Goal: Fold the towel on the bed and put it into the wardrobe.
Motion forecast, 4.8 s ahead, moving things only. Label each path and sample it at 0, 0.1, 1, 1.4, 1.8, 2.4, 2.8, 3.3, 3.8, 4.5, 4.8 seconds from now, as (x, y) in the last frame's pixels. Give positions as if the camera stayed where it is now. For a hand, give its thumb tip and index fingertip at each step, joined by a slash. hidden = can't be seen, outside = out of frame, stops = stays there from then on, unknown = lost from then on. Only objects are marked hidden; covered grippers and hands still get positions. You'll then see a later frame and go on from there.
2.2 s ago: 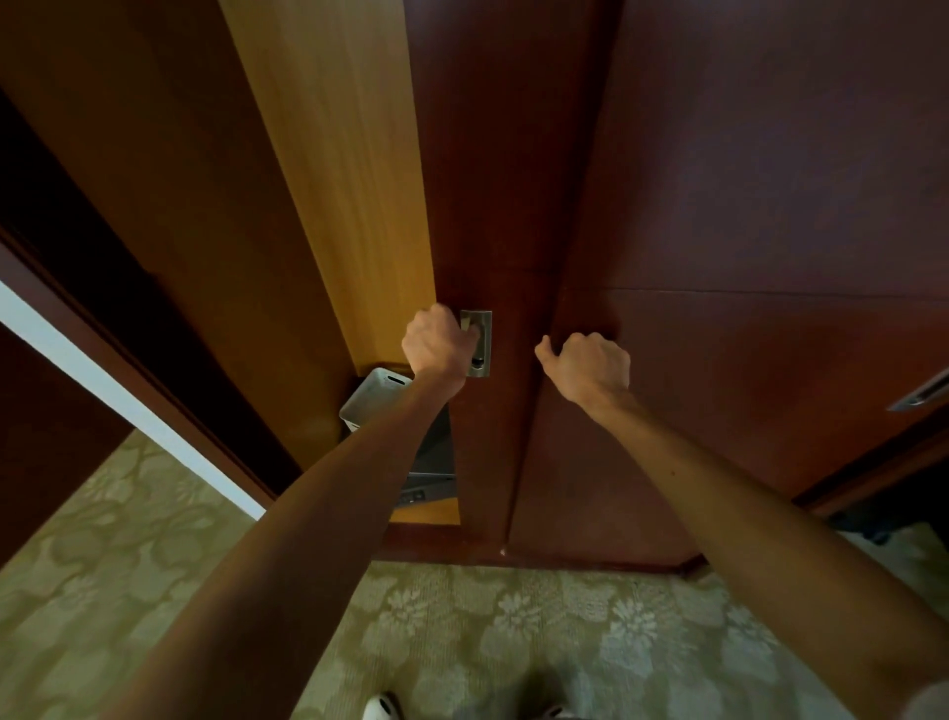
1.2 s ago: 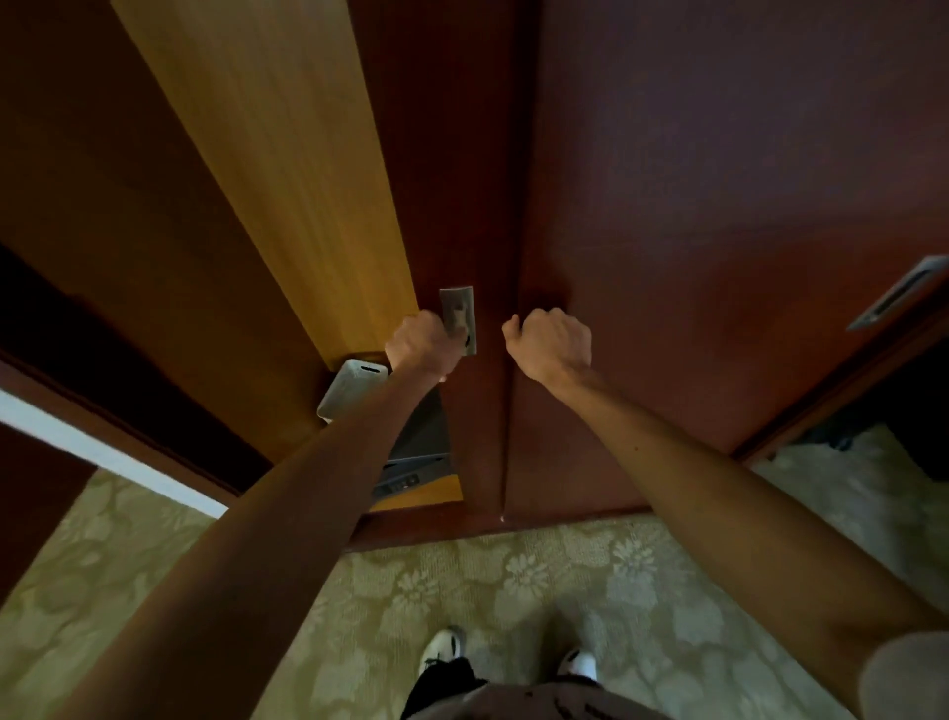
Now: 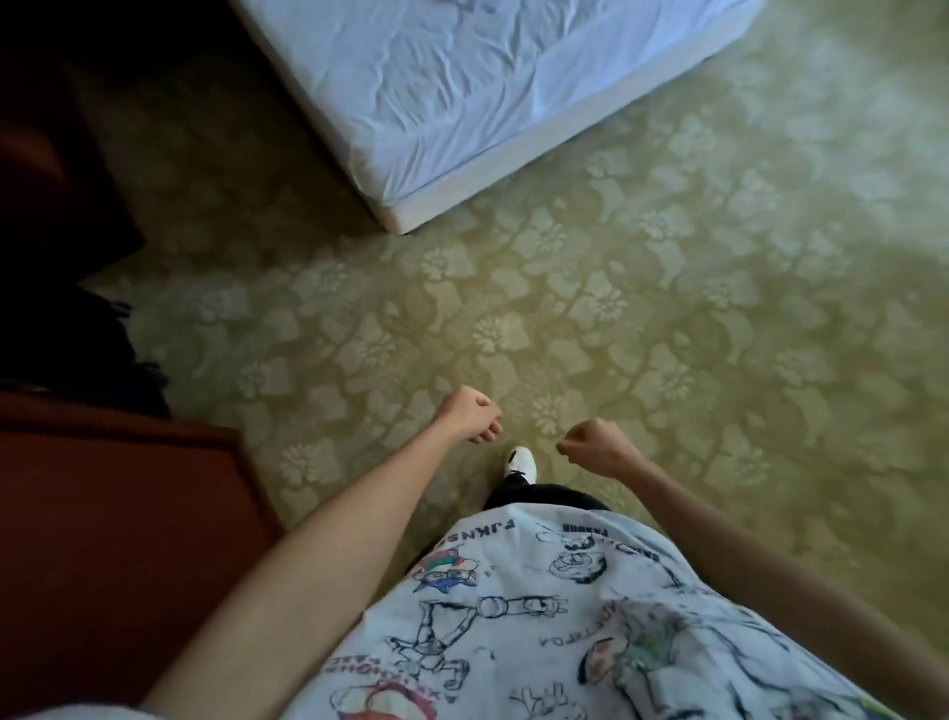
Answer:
left hand: (495, 413)/(498, 424) (525, 387)/(527, 397) (574, 113)/(577, 118) outside outside outside outside (492, 4)/outside outside outside outside
right hand: (563, 447)/(574, 461) (594, 431)/(605, 448) (652, 94)/(651, 106) (726, 29)/(726, 41) outside outside outside outside outside outside outside

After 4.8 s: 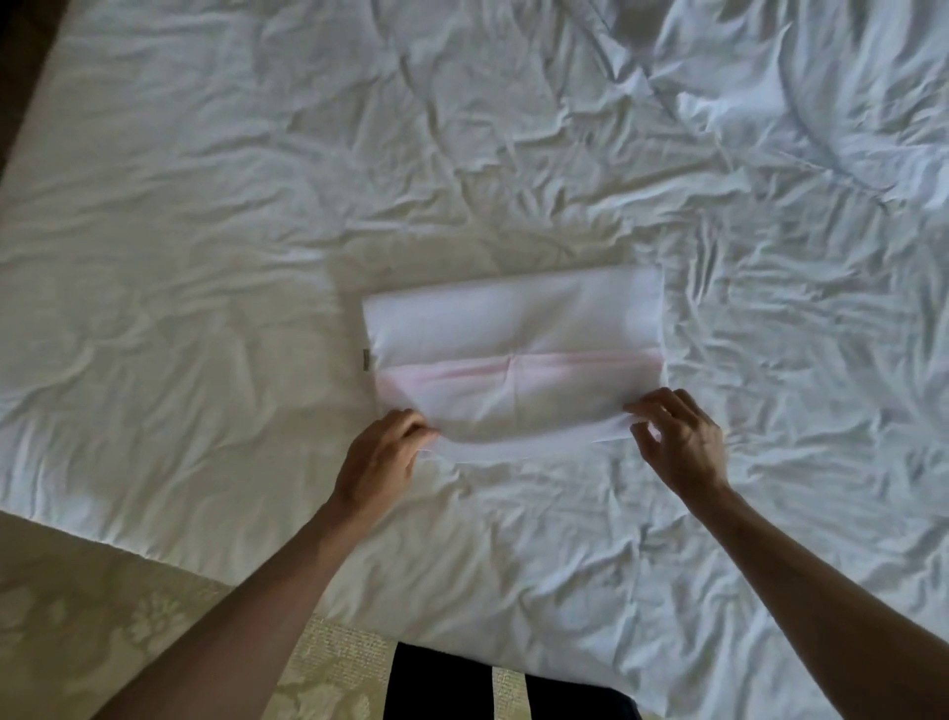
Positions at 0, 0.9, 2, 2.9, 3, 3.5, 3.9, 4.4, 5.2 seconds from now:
white towel with pink stripe: (515, 364) (527, 368) (613, 367) (599, 417) (595, 420) (595, 416) (587, 406) (446, 664) hidden
left hand: (411, 448)/(434, 434) (407, 324)/(376, 325) (645, 300)/(603, 277) (520, 387)/(534, 395) (517, 411)/(532, 413) (595, 406)/(538, 396) (555, 392)/(532, 395) outside unknown
right hand: (644, 415)/(635, 410) (382, 434)/(421, 394) (681, 353)/(698, 354) (675, 394)/(661, 402) (671, 420)/(652, 418) (618, 387)/(636, 396) (631, 402)/(640, 398) (533, 701)/(561, 677) unknown

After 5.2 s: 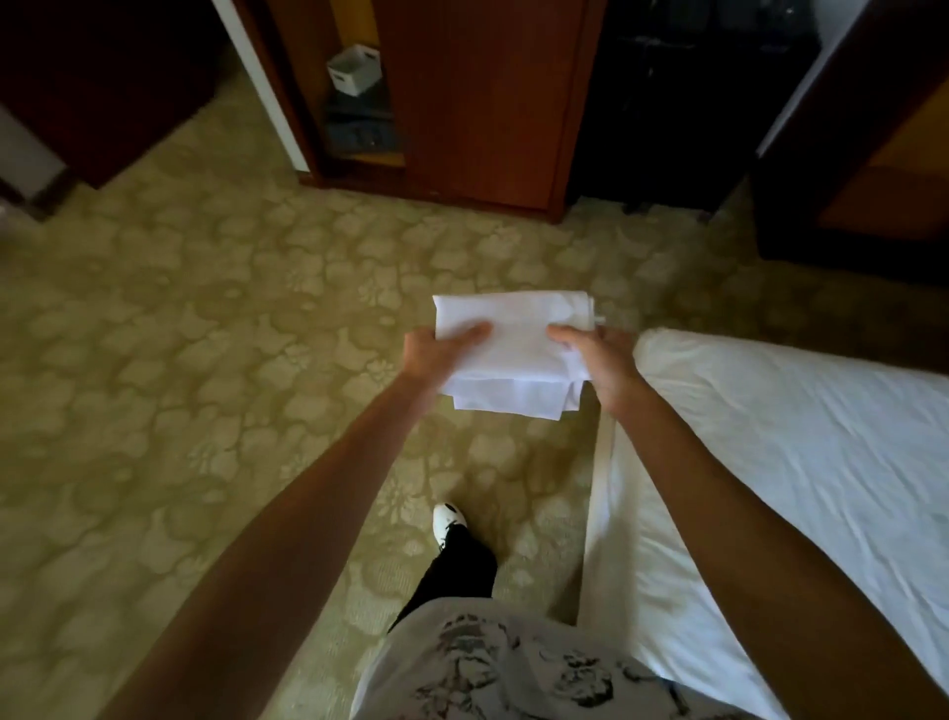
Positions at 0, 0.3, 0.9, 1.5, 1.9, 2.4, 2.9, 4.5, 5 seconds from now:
white towel with pink stripe: (515, 350) (360, 215) (302, 34) outside outside outside outside hidden (335, 34)
left hand: (492, 329)/(472, 339) (368, 237)/(356, 250) (313, 78)/(308, 100) (271, 7)/(268, 26) outside outside (318, 10)/(316, 23) unknown
right hand: (545, 333)/(553, 334) (418, 230)/(427, 231) (351, 78)/(360, 83) (302, 8)/(316, 24) outside outside outside/(355, 8) unknown

